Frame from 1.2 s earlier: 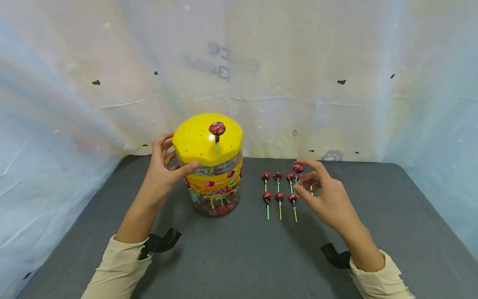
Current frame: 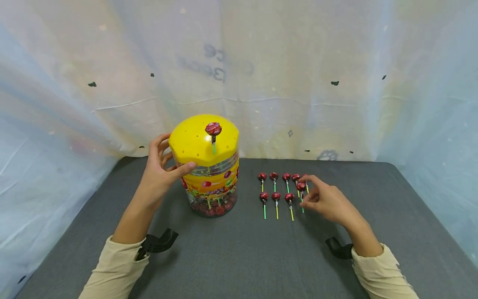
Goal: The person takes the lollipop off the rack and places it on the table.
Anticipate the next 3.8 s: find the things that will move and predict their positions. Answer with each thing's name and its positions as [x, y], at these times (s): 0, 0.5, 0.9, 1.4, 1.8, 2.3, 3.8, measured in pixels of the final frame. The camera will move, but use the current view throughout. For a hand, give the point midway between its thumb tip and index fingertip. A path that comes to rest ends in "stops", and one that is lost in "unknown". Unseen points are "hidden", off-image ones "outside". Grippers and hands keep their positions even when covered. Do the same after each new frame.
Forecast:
red lollipop with green stick: [301, 194] [302, 199] [302, 203] [301, 204] [300, 205] [301, 203] [303, 208]
right hand: [298, 194] [299, 199] [298, 203] stops

